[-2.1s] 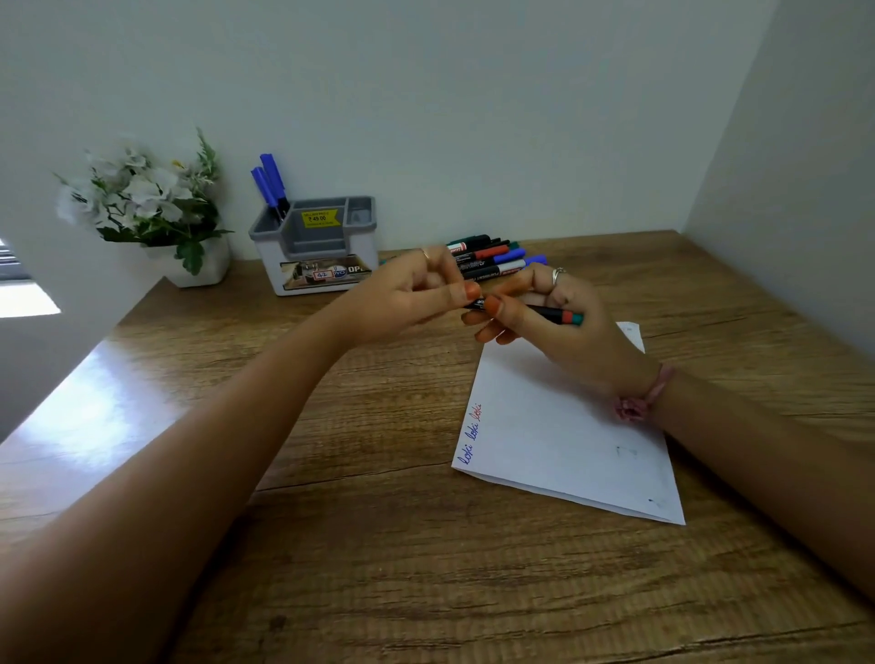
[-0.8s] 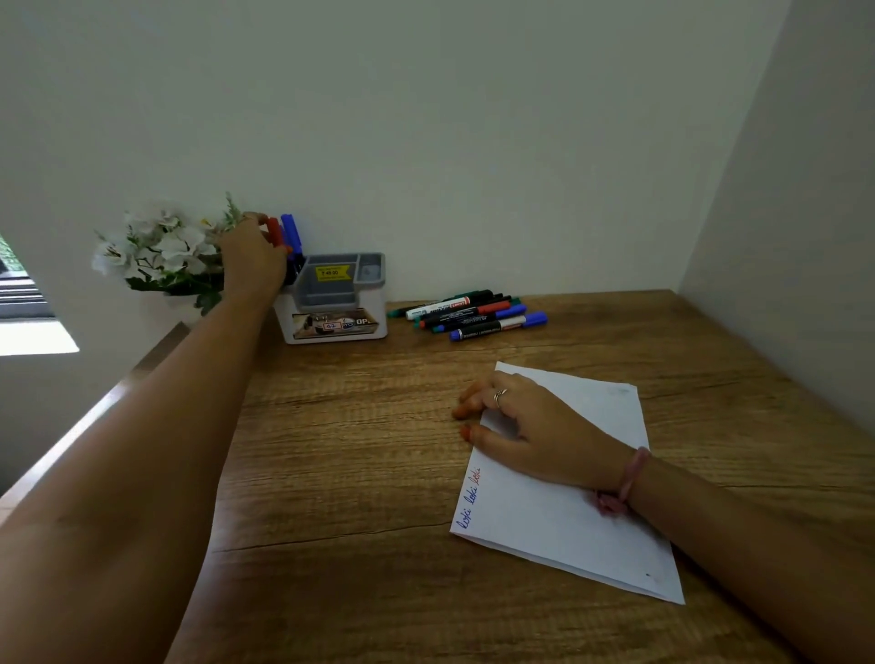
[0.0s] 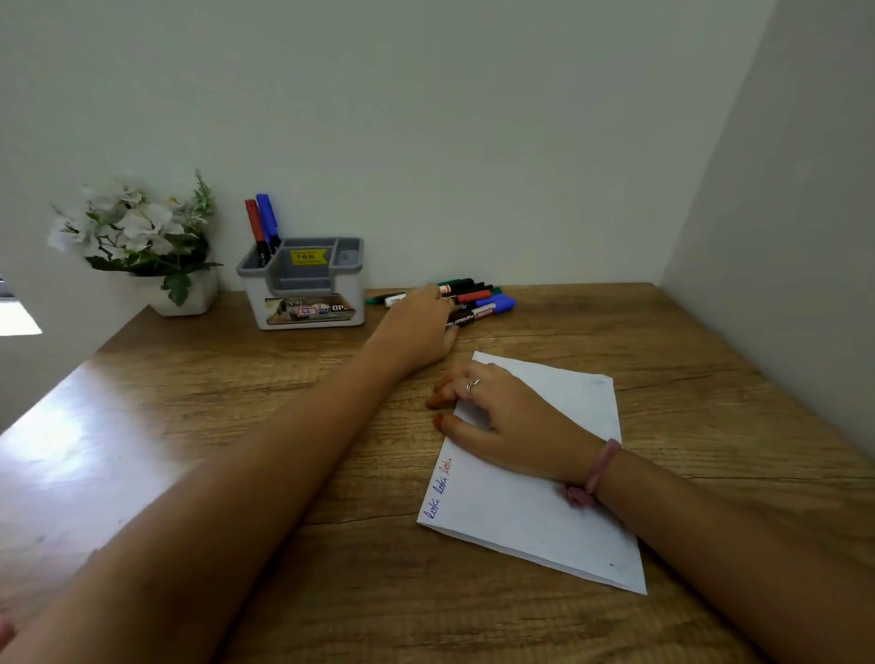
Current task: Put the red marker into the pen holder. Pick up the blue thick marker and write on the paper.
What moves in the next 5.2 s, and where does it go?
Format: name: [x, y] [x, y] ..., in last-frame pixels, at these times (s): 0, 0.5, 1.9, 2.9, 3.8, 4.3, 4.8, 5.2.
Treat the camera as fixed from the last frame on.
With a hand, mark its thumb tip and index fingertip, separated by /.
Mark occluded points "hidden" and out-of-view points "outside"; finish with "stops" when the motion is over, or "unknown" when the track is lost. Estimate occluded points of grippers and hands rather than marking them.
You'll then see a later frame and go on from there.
thick blue marker: [479, 312] [474, 312] [542, 375] [477, 384] [475, 381] stops
left hand: [460, 318]/[453, 296] [470, 299]/[477, 283] [464, 420]/[456, 370] [454, 419]/[454, 356] [458, 414]/[451, 373] stops
right hand: [438, 413]/[425, 398] [483, 337]/[495, 292] [499, 388]/[483, 376] [452, 418]/[465, 416] [448, 412]/[465, 414] stops

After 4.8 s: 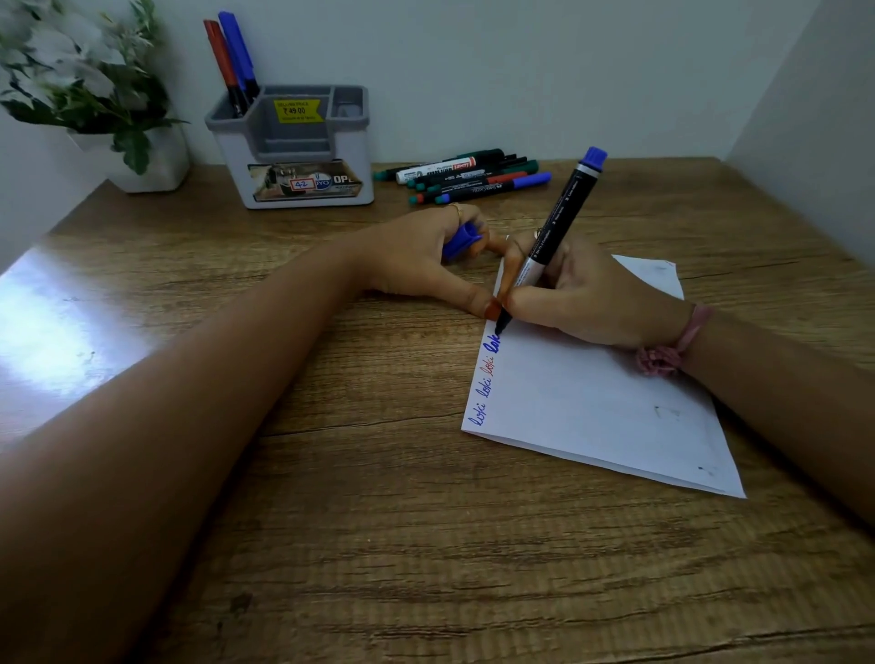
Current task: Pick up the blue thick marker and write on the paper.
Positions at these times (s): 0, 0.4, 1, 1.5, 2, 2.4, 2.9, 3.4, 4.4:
thick blue marker: [550, 241] [550, 241] [629, 173] [582, 183] [547, 199] [520, 207] [519, 218] [519, 209] [543, 166]
left hand: [502, 304]/[496, 245] [502, 305]/[495, 253] [505, 301]/[507, 246] [513, 253]/[502, 225] [493, 227]/[500, 181] [467, 207]/[478, 177] [465, 196]/[482, 171] [482, 203]/[496, 148] [483, 112]/[489, 91]
right hand: [494, 291]/[514, 294] [492, 298]/[509, 298] [570, 186]/[543, 185] [544, 183]/[543, 187] [544, 194]/[534, 182] [537, 206]/[533, 208] [537, 198]/[520, 244] [533, 196]/[520, 240] [556, 166]/[526, 213]

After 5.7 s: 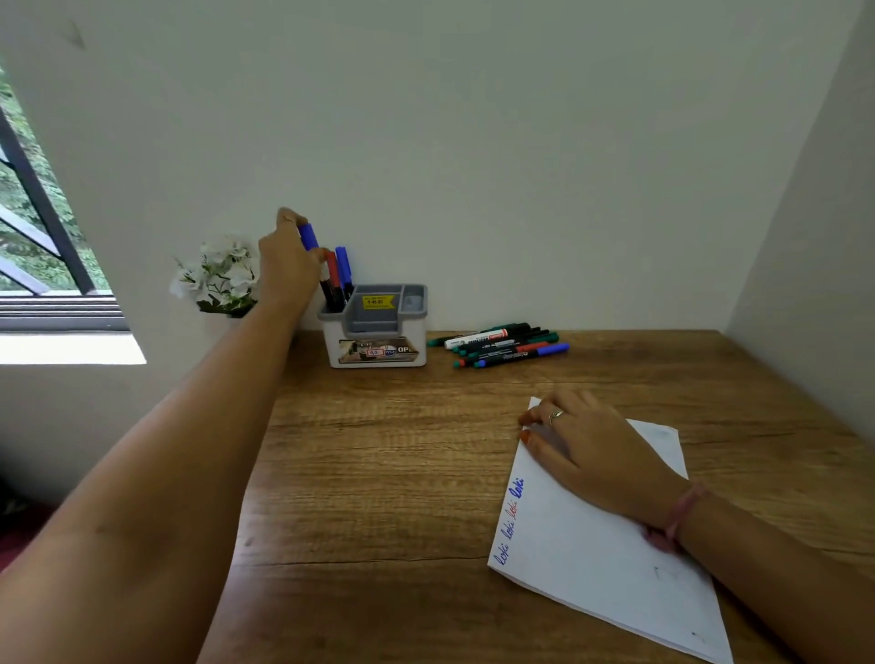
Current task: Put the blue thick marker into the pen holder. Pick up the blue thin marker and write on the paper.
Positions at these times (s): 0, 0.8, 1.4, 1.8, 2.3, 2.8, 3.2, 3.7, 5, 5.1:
thick blue marker: [321, 267] [336, 291] stops
thin blue marker: [521, 356] [521, 356] [521, 356] [521, 356] [531, 358] [551, 337] [645, 352] [609, 377] [551, 408] [550, 409]
left hand: [322, 248]/[304, 224] [339, 276]/[320, 256] [334, 276]/[314, 258] [449, 272]/[445, 246] [510, 358]/[502, 347] [544, 324]/[537, 306] [591, 362]/[588, 374] [560, 364]/[513, 382] [527, 433]/[533, 389] [526, 432]/[533, 391]
right hand: [527, 429]/[517, 415] [530, 429]/[513, 414] [529, 429]/[516, 416] [528, 427]/[514, 417] [532, 428]/[516, 416] [557, 366]/[568, 361] [598, 318]/[581, 353] [578, 358]/[535, 366] [522, 441]/[516, 444] [521, 442]/[517, 447]

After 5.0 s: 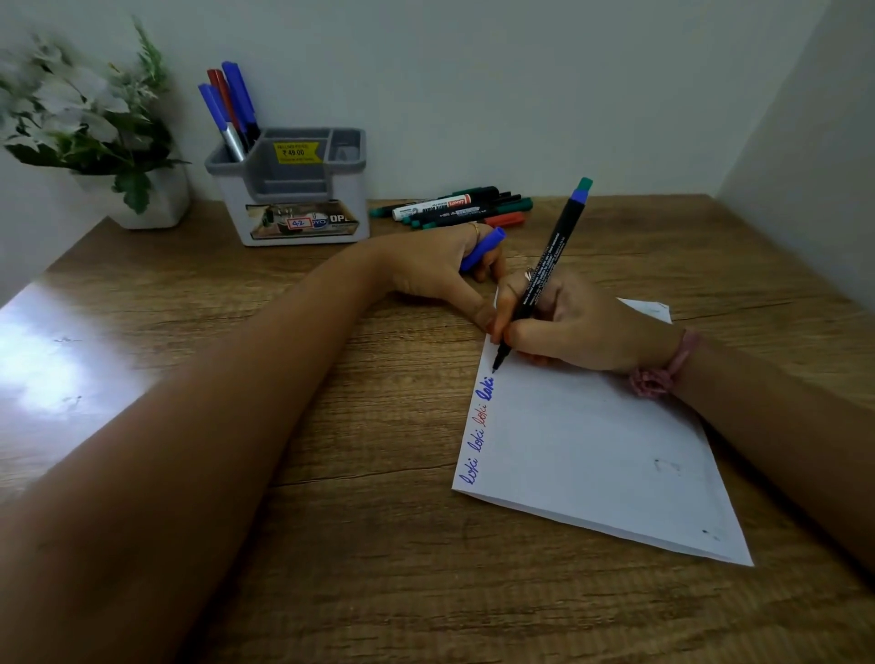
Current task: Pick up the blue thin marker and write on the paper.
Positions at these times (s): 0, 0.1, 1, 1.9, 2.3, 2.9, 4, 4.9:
thin blue marker: [543, 274] [541, 276] [543, 271] [546, 263] [560, 249] [620, 219] [551, 241] [543, 213]
left hand: [498, 316]/[507, 262] [498, 316]/[507, 264] [502, 316]/[507, 267] [500, 315]/[508, 268] [495, 316]/[507, 275] [513, 262]/[486, 257] [514, 260]/[519, 264] [500, 215]/[483, 210]
right hand: [496, 325]/[487, 329] [494, 326]/[489, 332] [494, 320]/[491, 328] [494, 309]/[494, 321] [497, 297]/[501, 303] [565, 213]/[569, 210] [547, 232]/[516, 218] [540, 212]/[534, 228]

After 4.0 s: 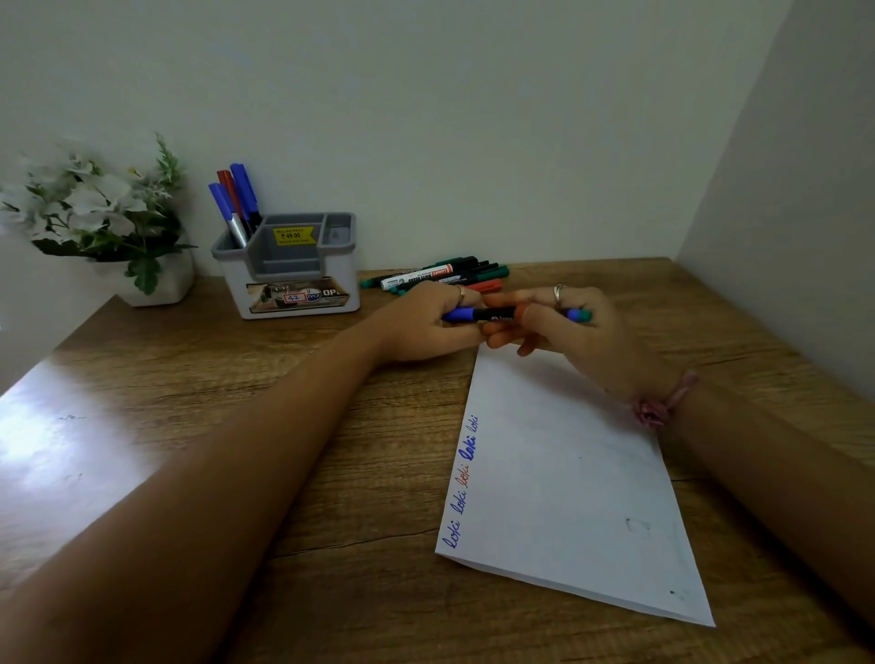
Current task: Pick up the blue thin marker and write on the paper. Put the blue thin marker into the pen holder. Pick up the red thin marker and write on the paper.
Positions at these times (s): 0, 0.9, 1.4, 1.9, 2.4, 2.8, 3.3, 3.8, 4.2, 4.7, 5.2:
thin blue marker: [518, 315] [508, 293] [485, 261] [172, 159] [220, 176] [229, 201] [224, 218] stops
thin red marker: [468, 288] [468, 288] [468, 288] [468, 288] [468, 288] [468, 288] [468, 288] [460, 296] [474, 287] [575, 292] [563, 326]
left hand: [490, 328]/[494, 331] [475, 289]/[460, 285] [467, 212]/[478, 213] [165, 110]/[141, 101] [218, 132]/[194, 120] [242, 197]/[215, 167] [390, 198]/[385, 164] [437, 308]/[439, 294] [475, 261]/[483, 235] [521, 315]/[521, 306] [525, 325]/[492, 350]
right hand: [515, 305]/[488, 293] [508, 289]/[503, 303] [487, 304]/[489, 288] [470, 363]/[465, 351] [469, 363]/[462, 353] [468, 364]/[463, 353] [469, 364]/[462, 352] [470, 361]/[462, 348] [482, 321]/[497, 277] [542, 254]/[511, 302] [522, 307]/[482, 319]

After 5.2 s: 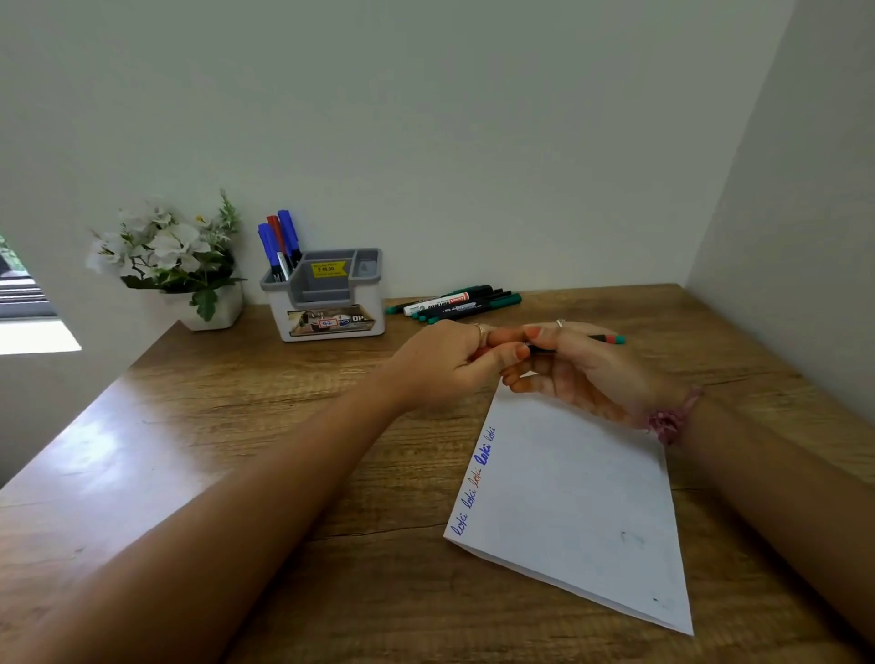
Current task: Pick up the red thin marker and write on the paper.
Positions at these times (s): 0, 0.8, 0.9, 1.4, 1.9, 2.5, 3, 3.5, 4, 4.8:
thin red marker: [554, 346] [546, 350] [548, 349] [517, 349] [518, 356] [520, 355] [521, 353] [523, 351] [525, 349] [555, 326]
left hand: [525, 346]/[499, 369] [500, 410]/[478, 378] [490, 411]/[472, 376] [498, 409]/[479, 373] [495, 402]/[475, 371] [492, 399]/[477, 371] [495, 396]/[472, 370] [493, 396]/[466, 370] [493, 394]/[470, 371] [486, 360]/[460, 360]
right hand: [523, 330]/[487, 340] [511, 386]/[509, 392] [515, 385]/[503, 394] [488, 398]/[484, 400] [486, 405]/[485, 406] [484, 408]/[488, 411] [483, 405]/[487, 408] [485, 404]/[491, 410] [489, 398]/[493, 403] [526, 326]/[499, 329]

